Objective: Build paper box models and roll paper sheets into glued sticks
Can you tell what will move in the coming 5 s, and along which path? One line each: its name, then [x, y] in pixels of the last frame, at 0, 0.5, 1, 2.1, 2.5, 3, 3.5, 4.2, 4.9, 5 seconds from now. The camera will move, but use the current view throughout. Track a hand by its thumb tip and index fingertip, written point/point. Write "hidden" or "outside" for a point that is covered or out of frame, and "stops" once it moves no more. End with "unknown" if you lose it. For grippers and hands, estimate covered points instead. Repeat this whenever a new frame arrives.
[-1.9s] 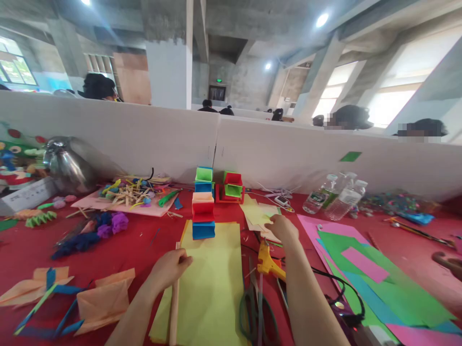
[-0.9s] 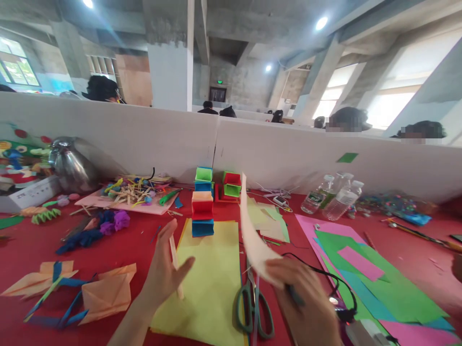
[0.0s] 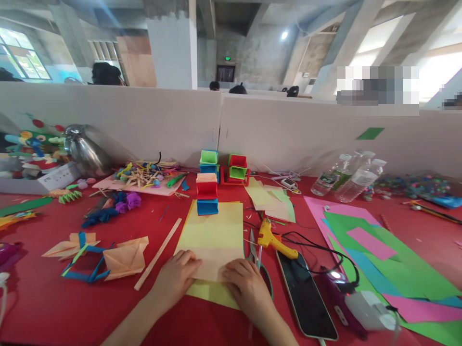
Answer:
peach paper sheet: [215, 263] [205, 254] [210, 240] [206, 244] stops
left hand: [187, 273]/[202, 266] [184, 263]/[182, 268] [194, 253]/[194, 253] [188, 251]/[182, 259] [200, 258]/[208, 256] [203, 253]/[213, 248] [201, 257]/[210, 255] [190, 253]/[201, 254] [189, 249]/[190, 254] [188, 248]/[189, 252]
right hand: [230, 281]/[221, 276] [225, 267]/[221, 266] [226, 249]/[225, 251] [226, 247]/[228, 251] [225, 249]/[229, 250] [225, 248]/[228, 250] [225, 248]/[230, 251] [227, 248]/[221, 252] [225, 244]/[227, 249] [225, 243]/[227, 248]

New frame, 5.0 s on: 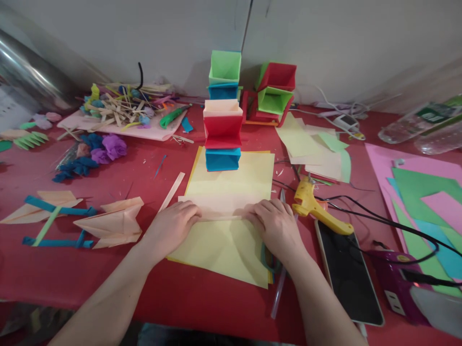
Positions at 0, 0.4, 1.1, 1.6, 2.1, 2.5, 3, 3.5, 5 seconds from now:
left hand: [198, 215]/[199, 220] [197, 215]/[200, 222] [196, 219]/[195, 222] [196, 218]/[195, 223] [195, 214]/[196, 221] [192, 210]/[192, 213] [195, 215]/[201, 221] [201, 210]/[201, 216] [200, 208]/[199, 212]
right hand: [249, 211]/[250, 216] [246, 210]/[249, 214] [260, 213]/[254, 213] [259, 212]/[257, 214] [248, 215]/[245, 215] [249, 209]/[250, 212] [249, 210]/[244, 213] [250, 207]/[246, 210] [251, 205]/[250, 207]

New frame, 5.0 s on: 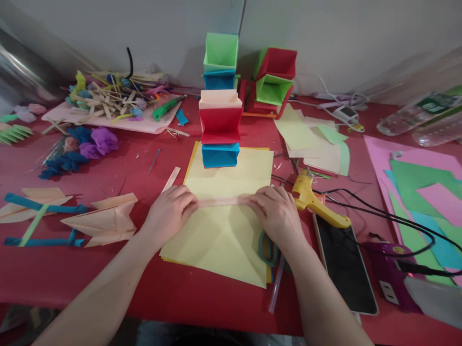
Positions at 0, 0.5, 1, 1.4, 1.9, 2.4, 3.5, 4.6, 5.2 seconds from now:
peach paper sheet: [222, 201] [222, 200] [216, 218] [212, 239] [216, 241] stops
yellow hot glue gun: [308, 195] [308, 195] [308, 195] [308, 195] [330, 192] [261, 204] [251, 201] [255, 231] [256, 256]
left hand: [197, 204]/[196, 207] [196, 201]/[195, 207] [206, 215]/[199, 209] [220, 246]/[212, 203] [217, 242]/[221, 204] [218, 253]/[220, 203] [218, 253]/[219, 201] [220, 253]/[219, 206] [220, 255]/[219, 208]
right hand: [249, 199]/[248, 202] [250, 199]/[251, 202] [239, 238]/[235, 239] [317, 226]/[316, 208] [325, 209]/[335, 189] [248, 213]/[252, 231] [241, 210]/[249, 231] [245, 243]/[248, 252] [246, 268]/[243, 261]

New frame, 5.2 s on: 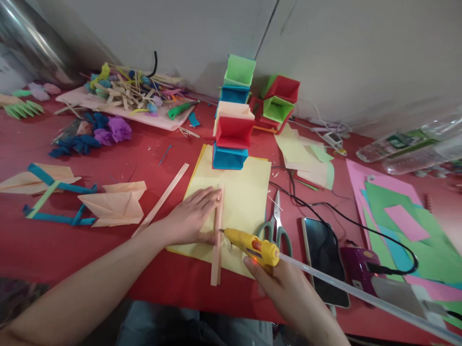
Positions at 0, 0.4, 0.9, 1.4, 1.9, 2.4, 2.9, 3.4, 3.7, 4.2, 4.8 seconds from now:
peach paper sheet: [217, 235] [218, 235] [217, 235] [217, 236] [218, 238] [219, 238] [221, 224] [213, 233] [213, 231] [214, 229] [221, 222]
yellow hot glue gun: [253, 248] [256, 265] [257, 292] [295, 297] [298, 205] [287, 198] [293, 204] stops
right hand: [247, 255]/[241, 252] [251, 275]/[244, 273] [257, 305]/[247, 294] [298, 307]/[286, 299] [313, 220]/[309, 200] [287, 223]/[282, 209] [234, 245]/[232, 245] [241, 248]/[231, 247] [239, 243]/[230, 241] [242, 238]/[234, 240] [249, 230]/[244, 235]

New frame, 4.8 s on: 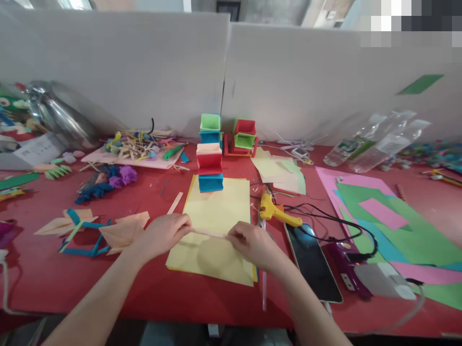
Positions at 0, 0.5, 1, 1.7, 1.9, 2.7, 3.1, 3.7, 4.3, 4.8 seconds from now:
peach paper sheet: [209, 234] [234, 213] [233, 210] [218, 233] [219, 231] [224, 218] [229, 214] [236, 213] [237, 212] [246, 207]
left hand: [192, 227]/[188, 232] [232, 214]/[228, 223] [233, 212]/[232, 220] [232, 207]/[234, 223] [231, 206]/[232, 222] [232, 209]/[231, 223] [233, 210]/[233, 223] [232, 212]/[233, 224] [235, 214]/[234, 224] [232, 216]/[236, 226]
right hand: [232, 237]/[230, 242] [246, 198]/[238, 205] [245, 197]/[241, 198] [234, 203]/[235, 208] [237, 202]/[232, 203] [230, 204]/[231, 206] [234, 200]/[231, 202] [246, 194]/[244, 196] [246, 194]/[244, 195] [261, 189]/[260, 191]

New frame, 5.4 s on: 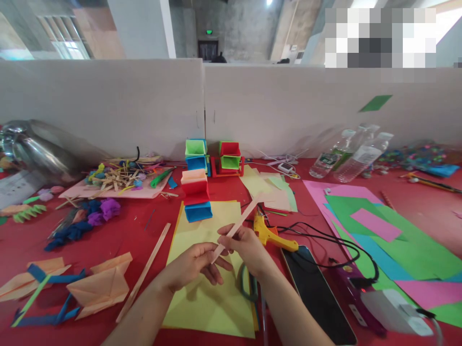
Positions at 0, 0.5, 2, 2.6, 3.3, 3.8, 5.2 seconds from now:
peach paper sheet: [234, 231] [229, 237] [215, 257] [214, 249] [221, 246] [218, 232] [290, 212]
left hand: [220, 252]/[228, 255] [221, 251]/[227, 265] [225, 246]/[227, 262] [221, 239]/[225, 253] [224, 245]/[227, 260] [216, 235]/[223, 245] [233, 254]/[231, 271]
right hand: [220, 237]/[222, 233] [227, 227]/[227, 227] [227, 224]/[222, 231] [216, 236]/[218, 246] [260, 208]/[253, 211] [214, 233]/[214, 243] [300, 200]/[296, 204]

